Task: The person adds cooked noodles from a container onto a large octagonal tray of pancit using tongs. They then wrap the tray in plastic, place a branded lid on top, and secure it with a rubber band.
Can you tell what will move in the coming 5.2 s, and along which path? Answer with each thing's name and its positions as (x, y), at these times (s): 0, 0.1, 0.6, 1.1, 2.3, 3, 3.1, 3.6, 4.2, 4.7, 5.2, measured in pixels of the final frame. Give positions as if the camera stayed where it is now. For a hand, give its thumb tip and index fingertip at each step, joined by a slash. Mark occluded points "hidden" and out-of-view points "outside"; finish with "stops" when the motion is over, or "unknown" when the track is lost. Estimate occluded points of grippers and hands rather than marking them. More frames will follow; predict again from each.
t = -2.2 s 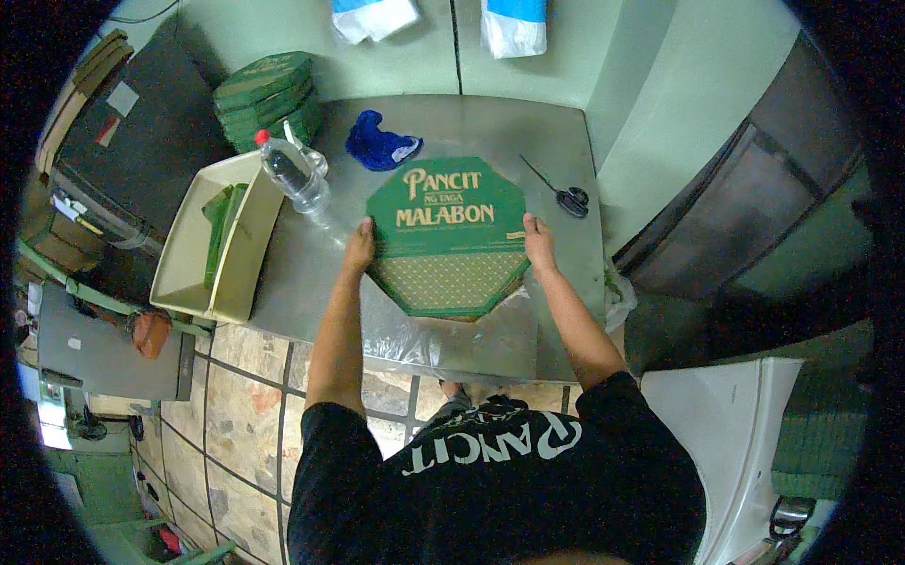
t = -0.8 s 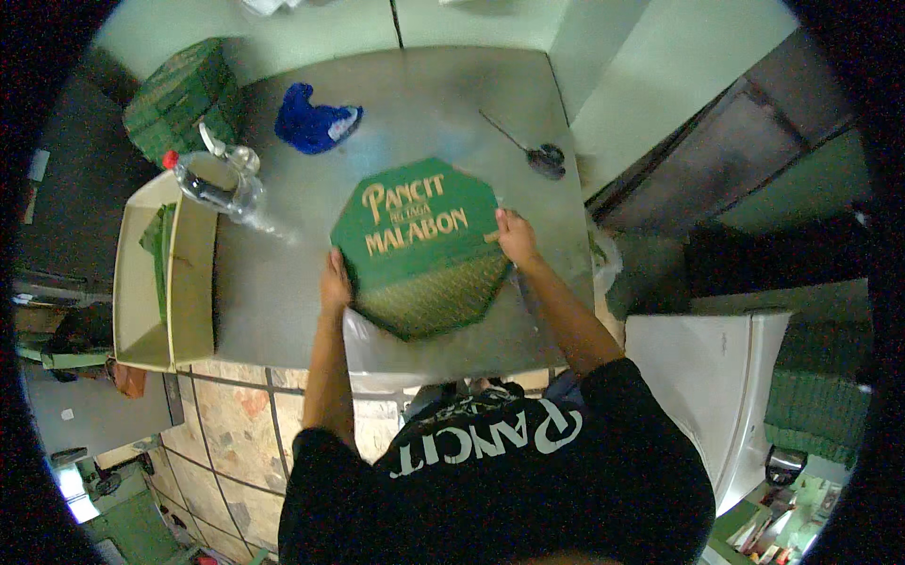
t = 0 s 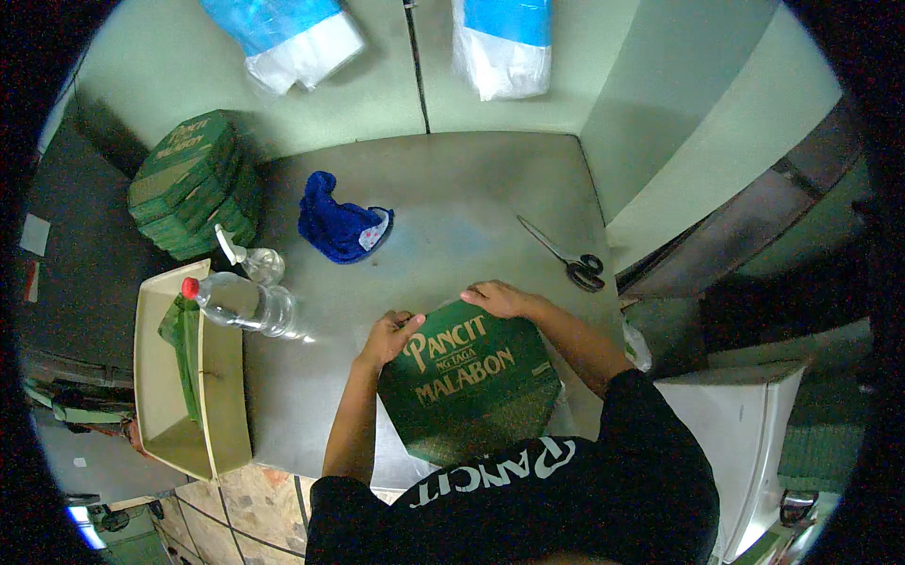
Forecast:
black-handled scissors: (570, 263) (570, 263) (570, 263) (570, 263) (635, 374) (580, 379) (577, 392) (541, 463) (476, 489) (349, 444) (326, 435)
clear plastic wrap piece: (560, 415) (560, 415) (560, 415) (560, 415) (496, 467) (488, 475) (484, 481) (482, 496) (436, 521) outside (370, 554)
left hand: (422, 317)/(417, 321) (423, 321)/(416, 321) (425, 325)/(398, 338) (389, 369)/(398, 371) (557, 438)/(554, 429) (570, 452)/(571, 442) (569, 460)/(569, 452) (526, 500)/(525, 500) (481, 548)/(482, 546) outside (272, 553)/(268, 540)
right hand: (463, 294)/(468, 296) (464, 297)/(468, 301) (464, 302)/(476, 302) (510, 311)/(505, 332) (655, 381)/(654, 365) (593, 377)/(598, 374) (587, 388)/(595, 390) (552, 466)/(558, 465) (478, 495)/(500, 498) (362, 459)/(377, 443) (402, 560)/(387, 551)

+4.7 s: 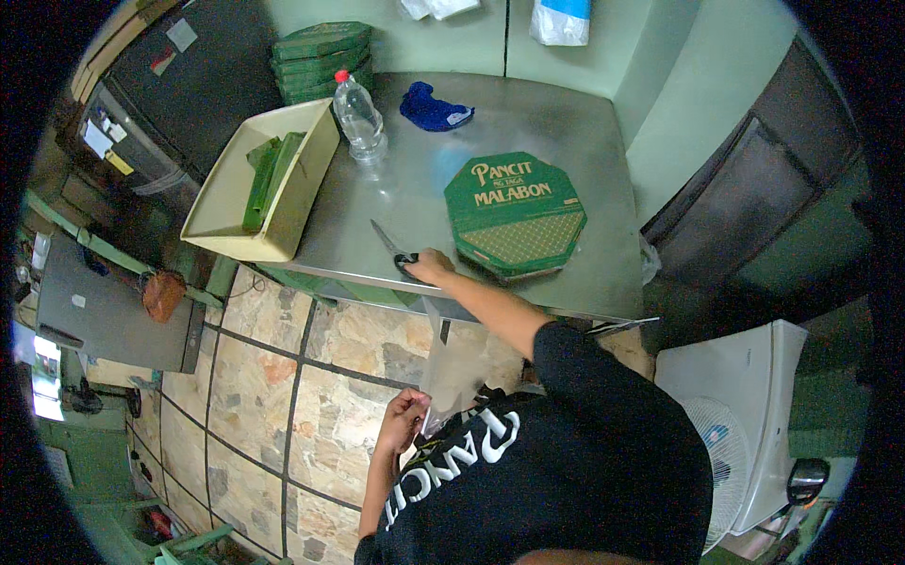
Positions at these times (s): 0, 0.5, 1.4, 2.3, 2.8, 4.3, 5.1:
green octagonal Pancit Malabon box lid: (513, 212) (513, 212) (513, 212) (511, 209) (560, 294) (510, 215) (508, 218)
black-handled scissors: (396, 254) (376, 227) stops
clear plastic wrap piece: (445, 367) (400, 290) hidden hidden hidden hidden hidden
left hand: (426, 399)/(427, 400) (290, 284)/(292, 276) (424, 223)/(417, 220) (424, 213)/(434, 223) (490, 316)/(466, 292) (440, 213)/(431, 223) (440, 218)/(432, 224)
right hand: (403, 270)/(420, 265) (436, 286)/(421, 284) (591, 199)/(586, 201) (574, 191)/(568, 194) (637, 281)/(626, 255) (563, 189)/(561, 198) (560, 187)/(561, 198)

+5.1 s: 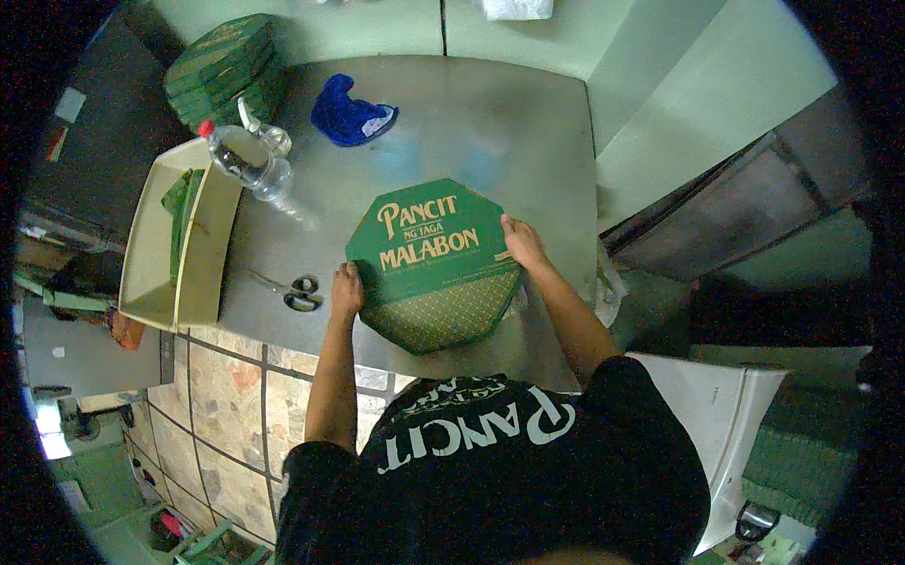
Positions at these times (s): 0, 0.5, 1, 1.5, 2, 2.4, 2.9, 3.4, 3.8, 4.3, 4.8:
white plastic tying string: hidden hidden (572, 400) (556, 390) (518, 415) (423, 196) (349, 243) (347, 307) (523, 251) (454, 255) (443, 255)
left hand: (355, 264)/(352, 265) (367, 249)/(357, 235) (308, 266)/(299, 245) (513, 399)/(528, 375) (380, 341)/(358, 305) (297, 239)/(293, 250) (334, 250)/(333, 252) (337, 313)/(338, 308) (307, 304)/(312, 309) (457, 251)/(461, 257) (347, 295)/(345, 290)
right hand: (501, 217)/(506, 226) (529, 266)/(535, 249) (546, 410)/(547, 404) (522, 403)/(517, 395) (572, 424)/(575, 415) (552, 171)/(557, 173) (496, 203)/(507, 203) (516, 260)/(525, 263) (529, 245)/(538, 253) (465, 236)/(457, 245) (536, 217)/(538, 216)

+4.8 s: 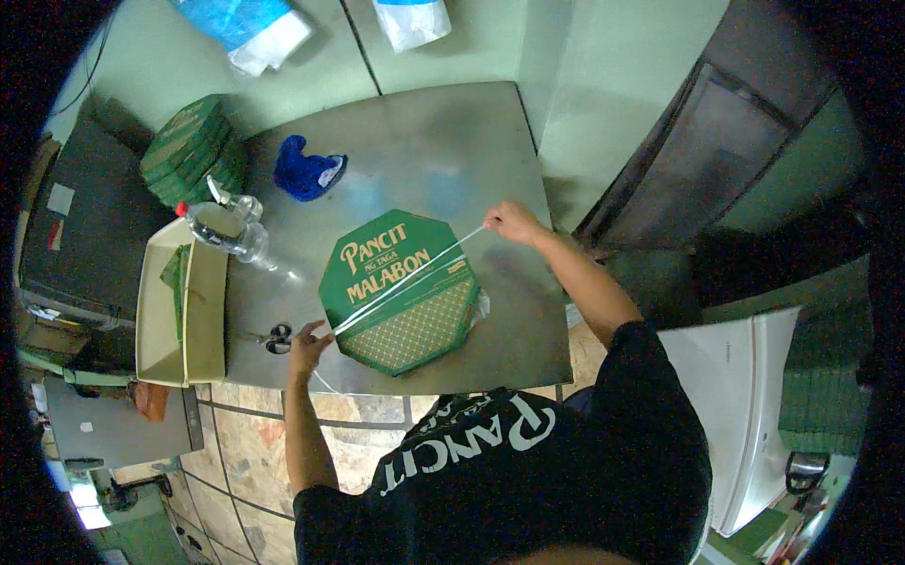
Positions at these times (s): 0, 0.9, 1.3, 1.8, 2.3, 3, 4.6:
green octagonal Pancit Malabon box lid: (399, 291) (399, 291) (399, 291) (399, 291) (399, 291) (399, 291) (420, 291)
white plastic tying string: (406, 280) (397, 281) (376, 291) (400, 290) (366, 301) (412, 288) (418, 286)
left hand: (329, 333)/(328, 329) (328, 330)/(331, 330) (329, 329)/(331, 329) (331, 332)/(332, 327) (341, 324)/(339, 331) (348, 339)/(352, 337) (346, 264)/(343, 270)
right hand: (485, 224)/(488, 223) (471, 226)/(473, 226) (412, 238)/(406, 251) (465, 252)/(467, 251) (382, 271)/(393, 280) (472, 237)/(477, 241) (501, 301)/(504, 315)

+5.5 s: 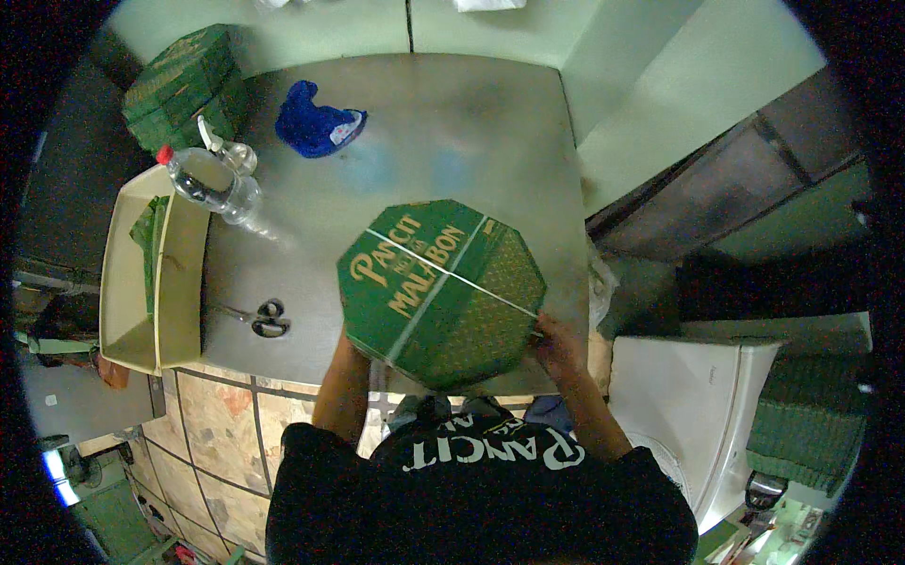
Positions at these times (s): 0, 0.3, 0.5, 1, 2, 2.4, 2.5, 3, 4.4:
green octagonal Pancit Malabon box lid: (443, 290) (420, 303) (416, 316) (465, 273) (475, 283) (405, 299) (384, 310) (400, 308) (383, 289)
white plastic tying string: (445, 273) (408, 287) (402, 310) (473, 265) (480, 271) (399, 285) (374, 304) (398, 306) (367, 283)
left hand: (384, 280)/(396, 272) (464, 352)/(469, 341) (486, 390)/(489, 382) (465, 285)/(454, 284) (399, 335)/(401, 327) (394, 329)/(401, 317) (426, 353)/(433, 343) (476, 310)/(474, 307) (437, 345)/(445, 338)
right hand: (536, 321)/(528, 324) (490, 359)/(484, 365) (481, 375)/(478, 376) (550, 265)/(550, 273) (549, 231)/(546, 241) (507, 308)/(492, 314) (466, 348)/(457, 355) (492, 319)/(486, 316) (451, 344)/(443, 349)

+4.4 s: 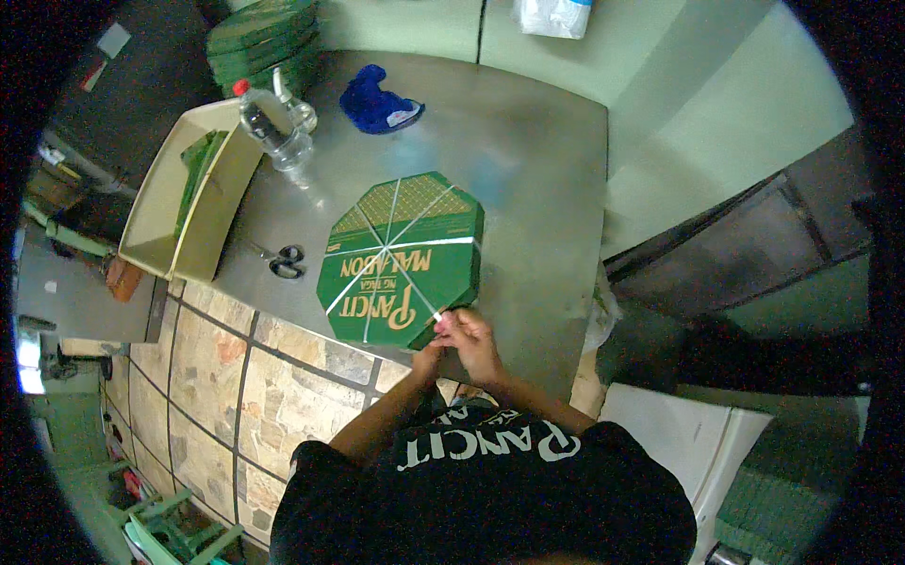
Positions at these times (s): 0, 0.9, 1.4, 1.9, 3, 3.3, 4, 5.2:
green octagonal Pancit Malabon box lid: (399, 257) (449, 258) (455, 276) stops
white plastic tying string: (386, 247) (447, 251) (455, 275) (454, 271) (458, 274) (459, 275) (458, 270) (459, 265)
left hand: (435, 326)/(444, 322) (356, 246)/(353, 248) (357, 267)/(359, 280) (392, 236)/(393, 250) (430, 294)/(458, 269) (434, 296)/(455, 273) (441, 289)/(447, 278) (451, 271)/(460, 263)
right hand: (445, 315)/(437, 320) (515, 306)/(513, 316) (540, 272)/(542, 280) (544, 261)/(545, 266) (471, 292)/(471, 281) (467, 291)/(468, 280) (465, 274)/(462, 279) (464, 266)/(461, 272)

